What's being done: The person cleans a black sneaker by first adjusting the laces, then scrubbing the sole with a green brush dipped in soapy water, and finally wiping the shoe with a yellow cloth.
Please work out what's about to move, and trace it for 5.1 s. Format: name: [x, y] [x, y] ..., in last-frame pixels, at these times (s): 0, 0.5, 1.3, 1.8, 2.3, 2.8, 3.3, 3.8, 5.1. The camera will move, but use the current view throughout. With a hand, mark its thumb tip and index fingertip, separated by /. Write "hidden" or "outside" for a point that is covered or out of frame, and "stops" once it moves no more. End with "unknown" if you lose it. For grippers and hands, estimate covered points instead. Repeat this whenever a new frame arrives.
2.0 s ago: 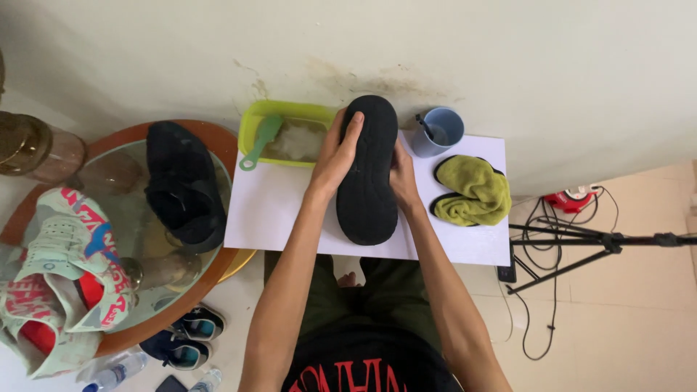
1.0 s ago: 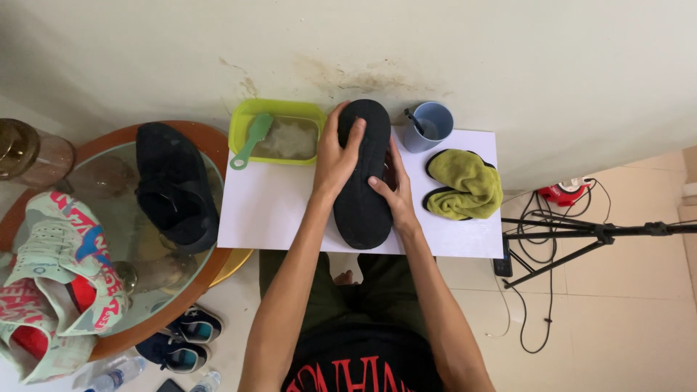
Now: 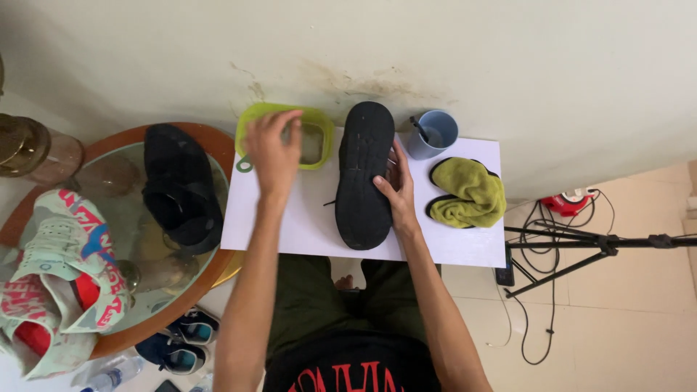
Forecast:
green scrub brush: [247, 161] [261, 129] [293, 138] [294, 147] [367, 163] [406, 130] [394, 141] [348, 219] [335, 214]
left hand: [298, 122]/[301, 113] [261, 145]/[261, 139] [287, 147]/[297, 139] [284, 167]/[288, 150] [336, 176]/[341, 159] [368, 150]/[367, 133] [368, 167]/[369, 153] [337, 242]/[341, 227] [338, 245]/[333, 230]
right hand: [373, 178]/[394, 139] [369, 176]/[395, 136] [369, 176]/[394, 138] [371, 175]/[394, 139] [374, 170]/[392, 141] [385, 159]/[383, 139] [386, 157]/[380, 139] [385, 156]/[379, 144] [384, 153]/[380, 138]

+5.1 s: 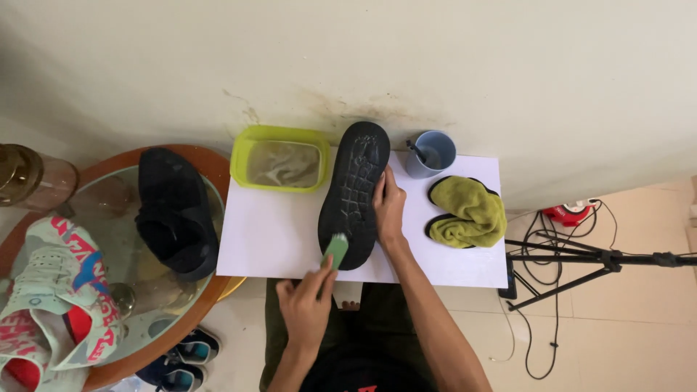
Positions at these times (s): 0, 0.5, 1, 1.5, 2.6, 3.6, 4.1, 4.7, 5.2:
black sneaker: [354, 195] [369, 202] [365, 200] [357, 199] stops
green scrub brush: [331, 258] [371, 164] [366, 150] [367, 142] [358, 133] [361, 224] [368, 209] [294, 188] [291, 153]
left hand: [336, 274]/[331, 258] [375, 180]/[374, 166] [372, 164]/[369, 149] [371, 155]/[369, 143] [361, 146]/[362, 130] [361, 237]/[365, 225] [371, 221]/[369, 212] [297, 200]/[297, 187] [292, 166]/[288, 153]

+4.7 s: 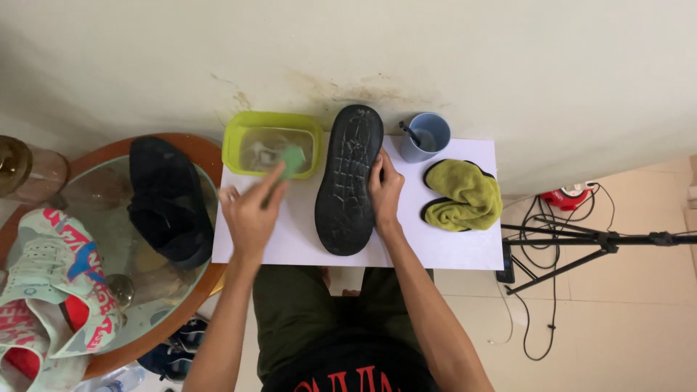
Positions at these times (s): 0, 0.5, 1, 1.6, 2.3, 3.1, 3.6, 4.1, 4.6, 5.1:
green scrub brush: [284, 169] [282, 135] [287, 144] [284, 144] [281, 156] [346, 202] [345, 244] [351, 206] [354, 181] [327, 218]
left hand: [288, 182]/[287, 167] [283, 149]/[278, 135] [285, 152]/[283, 148] [277, 151]/[283, 145] [278, 170]/[281, 152] [345, 211]/[343, 207] [341, 255]/[344, 244] [350, 219]/[348, 214] [355, 191]/[348, 192] [326, 231]/[320, 232]

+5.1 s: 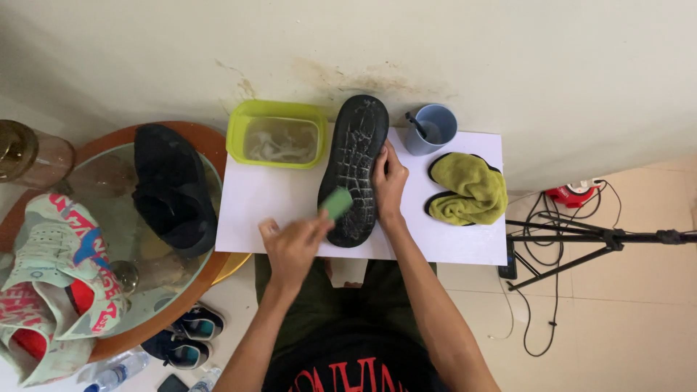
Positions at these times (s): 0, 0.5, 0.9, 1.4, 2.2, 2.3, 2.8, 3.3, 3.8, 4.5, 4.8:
green scrub brush: [331, 209] [343, 246] [336, 162] [329, 199] [339, 185] [342, 151] [362, 174] [353, 109] [338, 202] [335, 155] [336, 237]
left hand: [329, 223]/[323, 223] [338, 253]/[340, 248] [341, 175]/[333, 166] [330, 211]/[324, 206] [342, 200]/[335, 192] [347, 165]/[340, 155] [361, 186]/[359, 183] [355, 120]/[347, 112] [342, 218]/[336, 215] [336, 175]/[331, 161] [336, 252]/[334, 242]

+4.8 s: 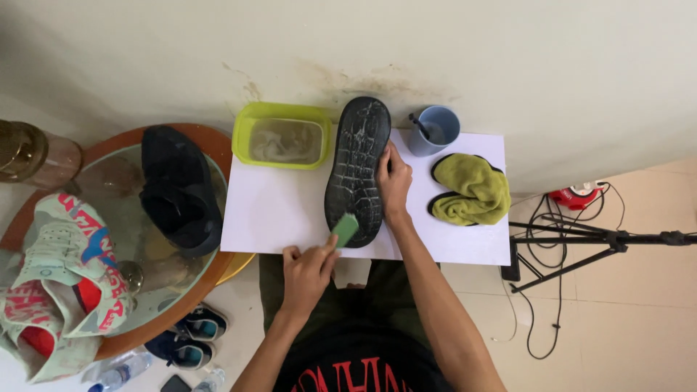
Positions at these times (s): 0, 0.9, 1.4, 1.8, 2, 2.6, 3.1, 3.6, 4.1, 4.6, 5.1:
green scrub brush: [340, 236] [320, 242] [318, 244] [348, 249] [317, 234] [338, 216] [334, 200] [332, 223] [356, 112] [343, 234] [351, 115]
left hand: [339, 251]/[338, 241] [310, 245]/[305, 244] [311, 249]/[302, 247] [339, 253]/[332, 252] [310, 236]/[304, 235] [331, 217]/[328, 222] [325, 206]/[321, 212] [326, 226]/[323, 229] [349, 115]/[347, 126] [334, 241]/[329, 252] [343, 118]/[340, 135]
right hand: [388, 150]/[381, 139] [388, 152]/[379, 145] [387, 152]/[380, 145] [388, 152]/[381, 145] [388, 151]/[381, 145] [386, 150]/[379, 144] [387, 151]/[380, 144] [387, 152]/[381, 145] [390, 149]/[381, 145] [389, 148]/[379, 149] [388, 153]/[377, 161]

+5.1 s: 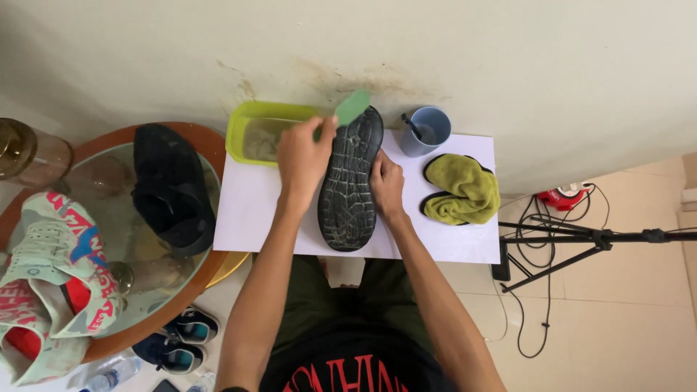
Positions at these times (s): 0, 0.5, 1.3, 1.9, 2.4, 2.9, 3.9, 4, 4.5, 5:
green scrub brush: [343, 114] [331, 160] [361, 170] [350, 105] [329, 220] [341, 170] [346, 238] [349, 249] [337, 245] [307, 248]
left hand: [335, 118]/[333, 135] [328, 165]/[319, 191] [353, 175]/[351, 181] [341, 105]/[341, 106] [324, 228]/[319, 236] [334, 176]/[324, 187] [338, 244]/[330, 254] [339, 254]/[330, 262] [331, 251]/[322, 258] [296, 246]/[285, 252]
right hand: [380, 154]/[369, 161] [377, 152]/[369, 161] [374, 168]/[373, 171] [378, 155]/[370, 161] stops

